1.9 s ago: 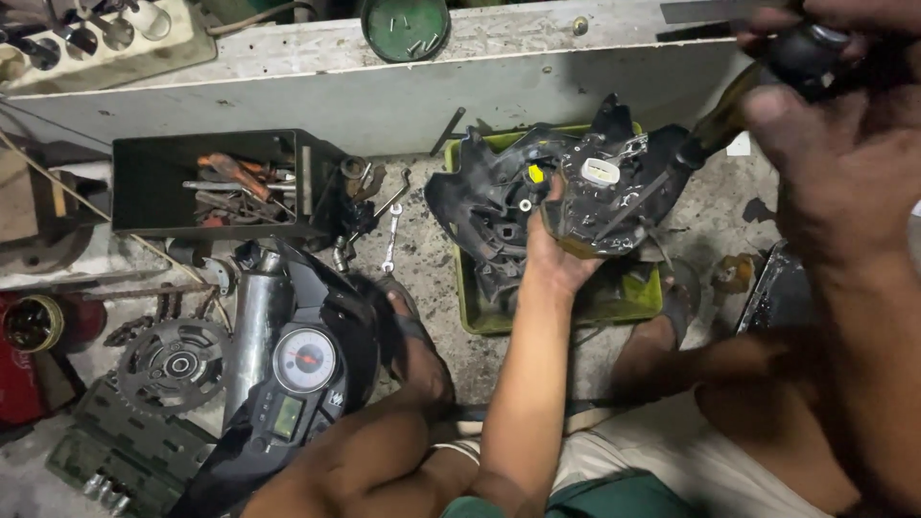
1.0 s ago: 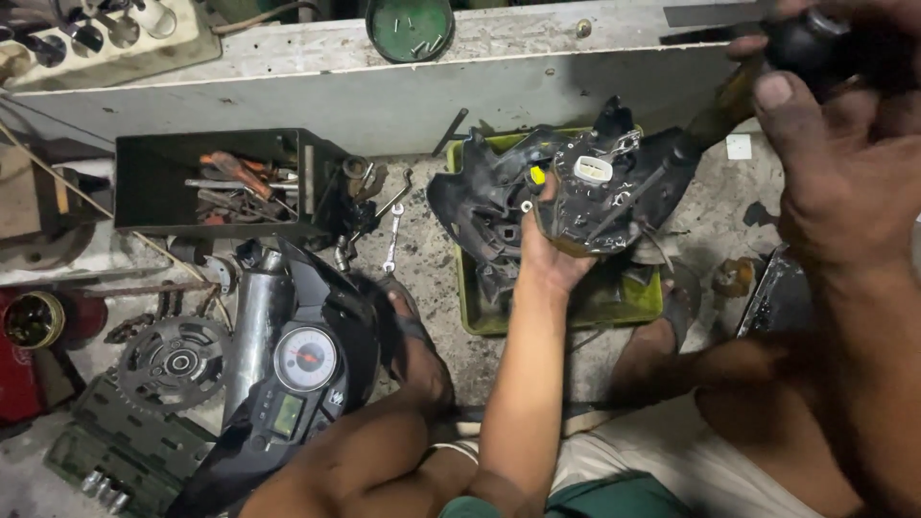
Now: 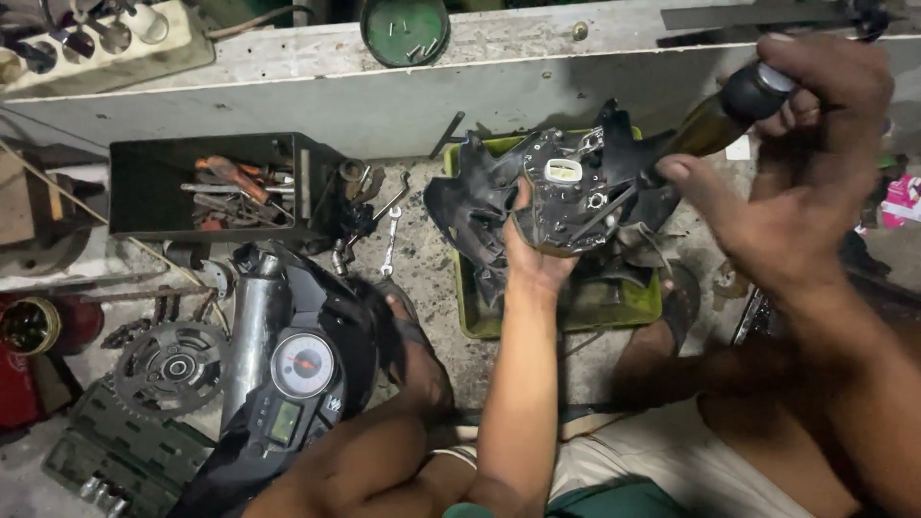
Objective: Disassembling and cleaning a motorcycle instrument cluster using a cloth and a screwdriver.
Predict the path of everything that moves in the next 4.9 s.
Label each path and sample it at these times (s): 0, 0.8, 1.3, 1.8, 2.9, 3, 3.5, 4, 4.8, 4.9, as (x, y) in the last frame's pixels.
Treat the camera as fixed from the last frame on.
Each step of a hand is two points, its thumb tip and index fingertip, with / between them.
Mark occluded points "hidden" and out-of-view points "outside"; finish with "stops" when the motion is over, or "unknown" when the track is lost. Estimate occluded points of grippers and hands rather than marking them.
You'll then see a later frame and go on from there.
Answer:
screwdriver with amber and black handle: (679, 151) (667, 144) (718, 137) (629, 181) (606, 154) stops
instrument cluster body with white connector: (567, 191) (567, 193) (492, 185) (527, 190) (557, 195) (570, 183) (626, 133) (655, 133) (634, 148) (631, 148)
black cluster front cover with clear lens: hidden hidden hidden hidden (527, 209) (527, 206) (533, 202) (544, 208) (573, 237) (571, 238)
left hand: (503, 173)/(548, 154) (500, 175)/(545, 156) (450, 166)/(496, 145) (466, 179)/(512, 157) (494, 187)/(541, 174) (492, 190)/(533, 168) (487, 194)/(514, 153) (530, 211)/(520, 180) (548, 244)/(535, 219) (541, 245)/(530, 220)
right hand: (675, 158)/(786, 53) (651, 160)/(766, 58) (729, 122)/(839, 85) (642, 183)/(662, 162) (588, 227)/(589, 249) (602, 216)/(601, 235) (684, 156)/(673, 183) (743, 115)/(751, 183) (688, 159)/(680, 204) (684, 160)/(676, 203)

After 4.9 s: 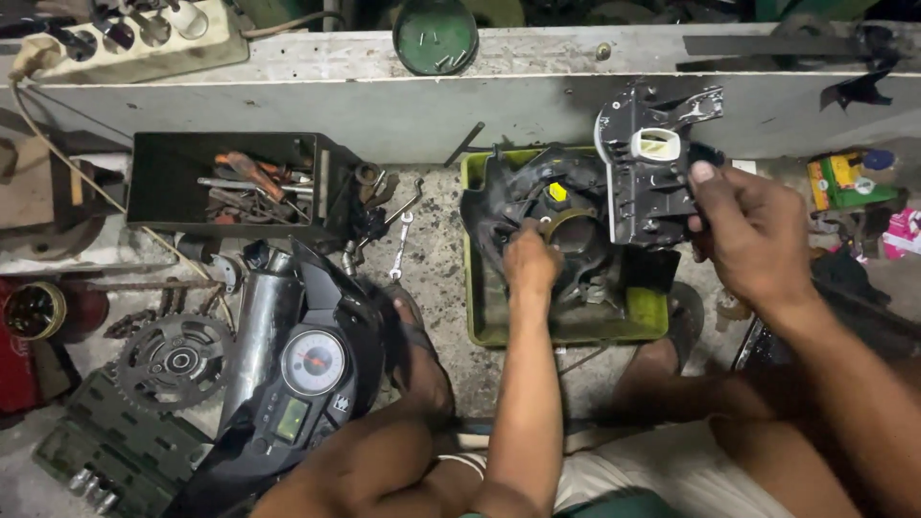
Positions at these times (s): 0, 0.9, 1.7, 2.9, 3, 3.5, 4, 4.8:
instrument cluster body with white connector: (652, 164) (571, 187) (556, 194) (545, 195) (537, 194) (499, 198) (486, 196) (513, 191)
black cluster front cover with clear lens: (578, 250) (591, 279) stops
small silver screw: hidden hidden (593, 240) (636, 238) (651, 213) (569, 2) (494, 28) hidden
left hand: (550, 255)/(540, 230) (511, 177)/(566, 148) (490, 197)/(552, 160) (485, 186)/(555, 150) (479, 185)/(548, 154) (441, 186)/(507, 154) (431, 189)/(492, 158) (458, 177)/(526, 147)
right hand: (704, 178)/(693, 219) (637, 245)/(645, 228) (606, 245)/(606, 241) (640, 256)/(657, 240) (666, 221)/(677, 205) (586, 7)/outside (505, 36)/(506, 21) (505, 39)/(499, 24)

